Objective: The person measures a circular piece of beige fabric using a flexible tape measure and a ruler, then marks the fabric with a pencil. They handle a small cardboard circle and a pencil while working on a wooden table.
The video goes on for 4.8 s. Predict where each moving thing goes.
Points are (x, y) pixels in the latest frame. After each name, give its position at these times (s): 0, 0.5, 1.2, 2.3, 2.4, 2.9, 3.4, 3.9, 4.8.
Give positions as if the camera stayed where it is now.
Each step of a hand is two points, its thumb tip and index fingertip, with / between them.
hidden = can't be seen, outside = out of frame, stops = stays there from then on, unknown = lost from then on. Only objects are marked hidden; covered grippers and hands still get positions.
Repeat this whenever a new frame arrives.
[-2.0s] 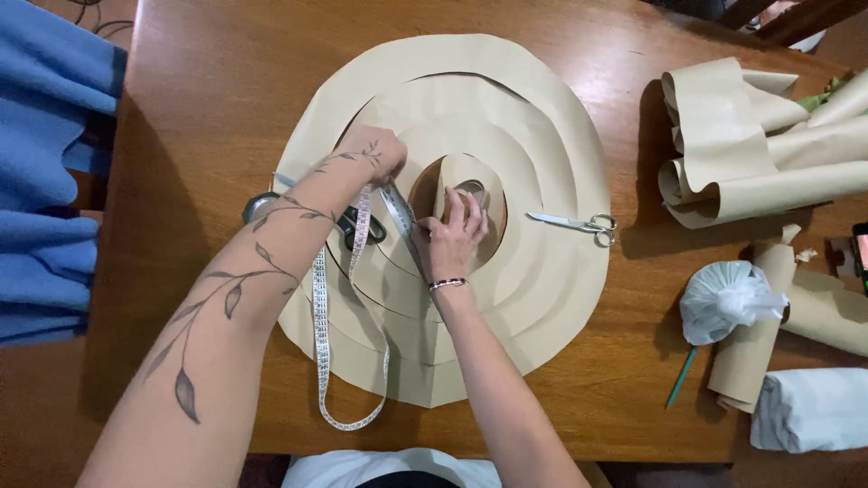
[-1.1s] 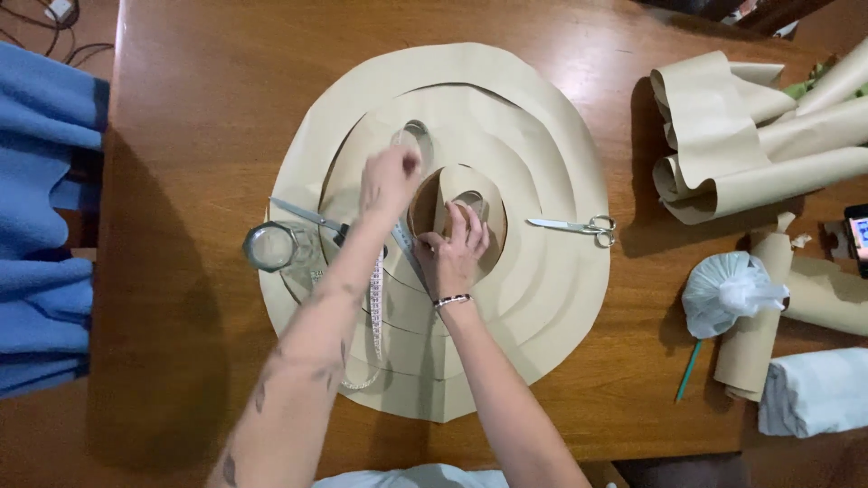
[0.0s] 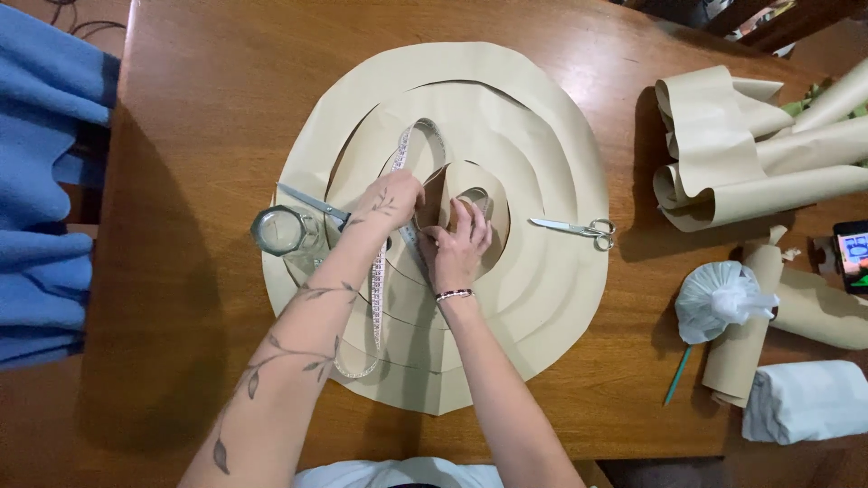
left hand: (416, 204)/(418, 200) (424, 193)/(421, 173) (431, 183)/(431, 183) (424, 190)/(426, 189) (427, 186)/(428, 185) (425, 171)/(431, 164) (425, 169)/(431, 165) (425, 167)/(429, 162) (445, 174)/(439, 157)
right hand: (424, 236)/(427, 233) (424, 238)/(428, 233) (422, 237)/(427, 234) (450, 152)/(444, 153) (449, 150)/(443, 153) (458, 140)/(460, 147) (459, 145)/(457, 148) (463, 147)/(460, 150) (465, 150)/(461, 151)

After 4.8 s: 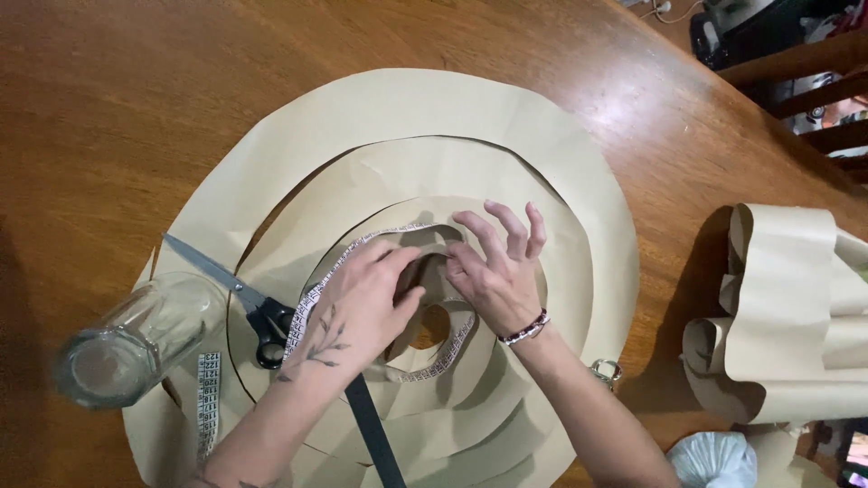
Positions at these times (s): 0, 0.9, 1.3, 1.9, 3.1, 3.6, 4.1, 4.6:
white tape measure: (369, 239) (461, 254) (465, 257) (468, 261) (462, 257) stops
left hand: (418, 290)/(418, 257) (433, 254)/(432, 267) (438, 253)/(432, 269) (440, 258)/(439, 263) (441, 257)/(438, 265) (440, 258)/(438, 264) (438, 246)/(434, 270) (438, 257)/(432, 268)
right hand: (459, 251)/(454, 252) (506, 257)/(505, 257) (501, 269)/(500, 267) (487, 271)/(496, 270) (476, 270)/(475, 265) (462, 271)/(462, 270) (518, 310)/(527, 303) (380, 467)/(379, 466)

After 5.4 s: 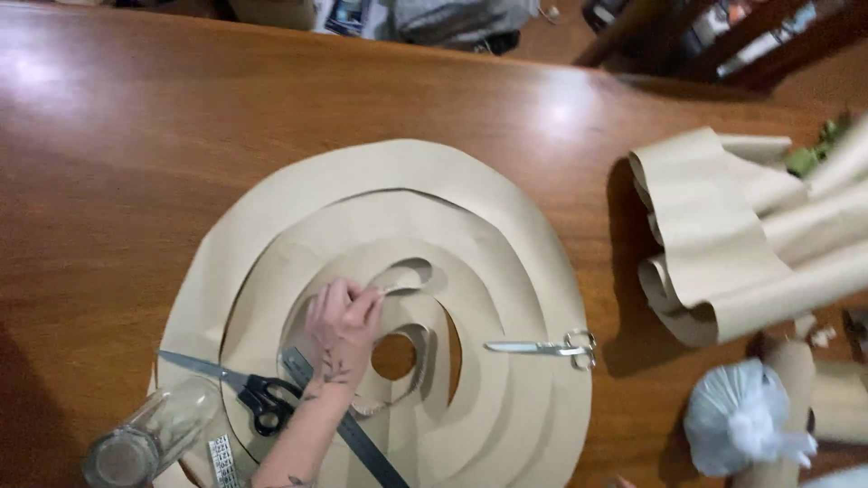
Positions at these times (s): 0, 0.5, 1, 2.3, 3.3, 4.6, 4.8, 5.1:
white tape measure: (396, 290) (385, 286) (385, 291) (384, 290) (384, 290) (322, 339) (324, 344) (326, 351)
green pencil: (504, 340) (406, 238) (399, 264) (388, 273) (390, 280) (381, 252) (374, 256) (376, 265)
left hand: (379, 295)/(375, 302) (370, 287)/(370, 297) (376, 288)/(370, 296) (371, 295)/(370, 298) (374, 293)/(372, 295) (348, 263)/(352, 276) (352, 266)/(369, 269) (351, 269)/(370, 269)

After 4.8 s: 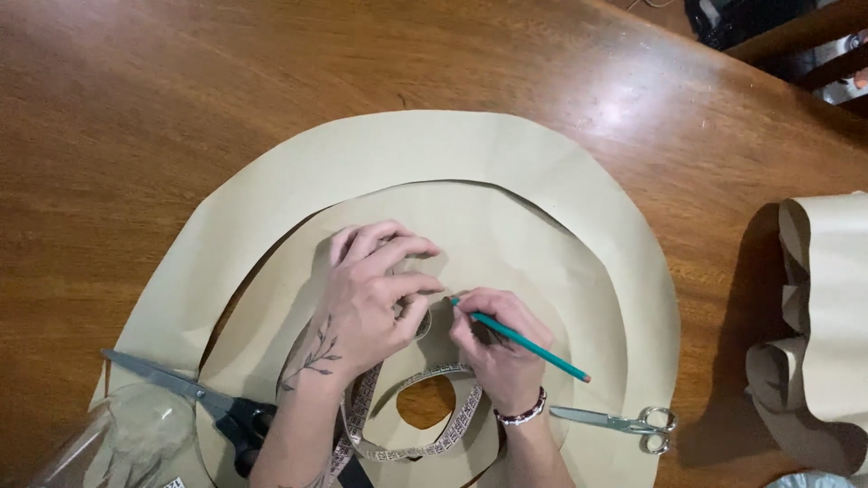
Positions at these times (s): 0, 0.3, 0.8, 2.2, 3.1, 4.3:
white tape measure: (362, 400) (361, 406) (362, 403) outside outside outside
steel ruler: (355, 476) (355, 476) (355, 476) (355, 476) outside outside
green pencil: (521, 340) (522, 344) (536, 334) (616, 367) outside outside
left hand: (419, 289)/(441, 296) (415, 290)/(440, 295) (417, 290)/(437, 299) outside outside outside
right hand: (457, 308)/(461, 306) (455, 311)/(458, 317) (472, 306)/(480, 308) (568, 332)/(568, 330) outside outside

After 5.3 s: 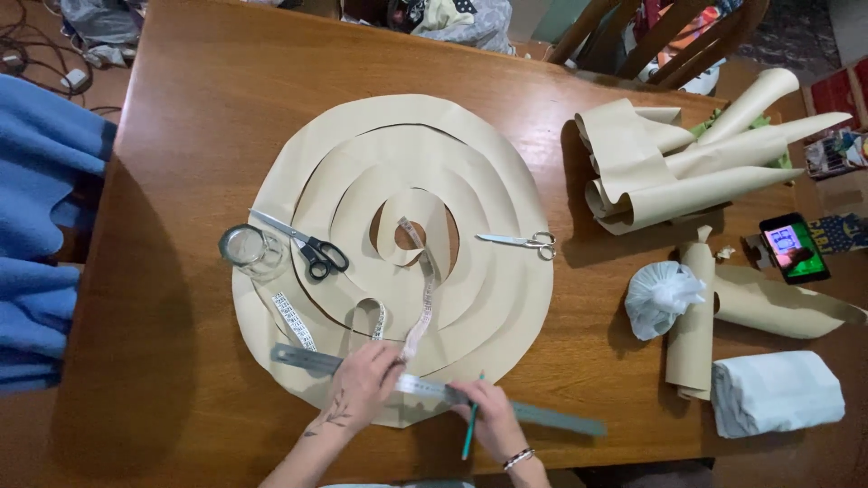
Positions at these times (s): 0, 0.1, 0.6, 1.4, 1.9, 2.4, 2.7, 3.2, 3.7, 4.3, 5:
white tape measure: (412, 339) (400, 331) (310, 351) (308, 342) stops
steel ruler: (434, 390) (461, 388) (540, 375) (540, 314) (546, 332) stops
green pencil: (472, 424) (488, 417) (545, 402) (550, 379) (489, 284) (481, 308) (483, 300) (485, 282) (491, 262) (400, 209) (415, 214)
beige spiral-cut fabric circle: (399, 251) (399, 251) (399, 251) (400, 250) (407, 258) (406, 258) (400, 257) (399, 253) (402, 249) (395, 233) (398, 215)
left hand: (401, 369)/(400, 367) (392, 359)/(395, 353) (292, 391)/(281, 416) (394, 236)/(389, 241) (438, 238)/(449, 244) (434, 279)/(417, 263) (424, 316)/(418, 293) (398, 298)/(380, 268) (400, 287)/(383, 267) (375, 267)/(356, 235) (379, 233)/(376, 213)
right hand: (455, 408)/(450, 385) (476, 402)/(469, 381) (543, 387)/(544, 368) (540, 368)/(554, 353) (469, 270)/(492, 235) (469, 296)/(476, 271) (473, 290)/(476, 265) (482, 265)/(481, 249) (485, 242)/(483, 229) (414, 200)/(403, 197) (409, 207)/(412, 209)

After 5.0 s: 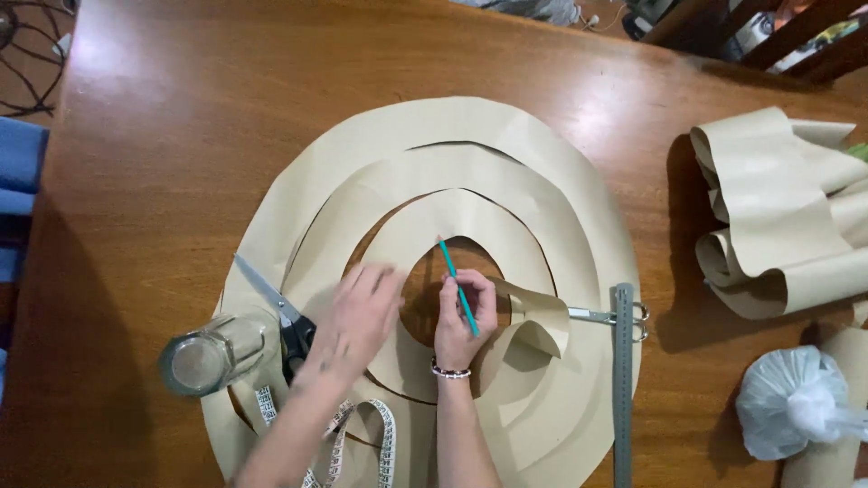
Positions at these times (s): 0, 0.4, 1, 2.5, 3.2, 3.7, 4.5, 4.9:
green pencil: (458, 287) (461, 285) (461, 282) (438, 289) (418, 311) (410, 321) (411, 318) (430, 298)
left hand: (406, 306)/(402, 279) (352, 271)/(433, 220) (349, 276)/(442, 205) stops
right hand: (450, 277)/(455, 279) (455, 277)/(455, 275) (457, 274)/(453, 269) (426, 286)/(421, 282) (401, 309)/(398, 309) (394, 324)/(394, 327) (395, 321)/(392, 319) (417, 291)/(415, 287)

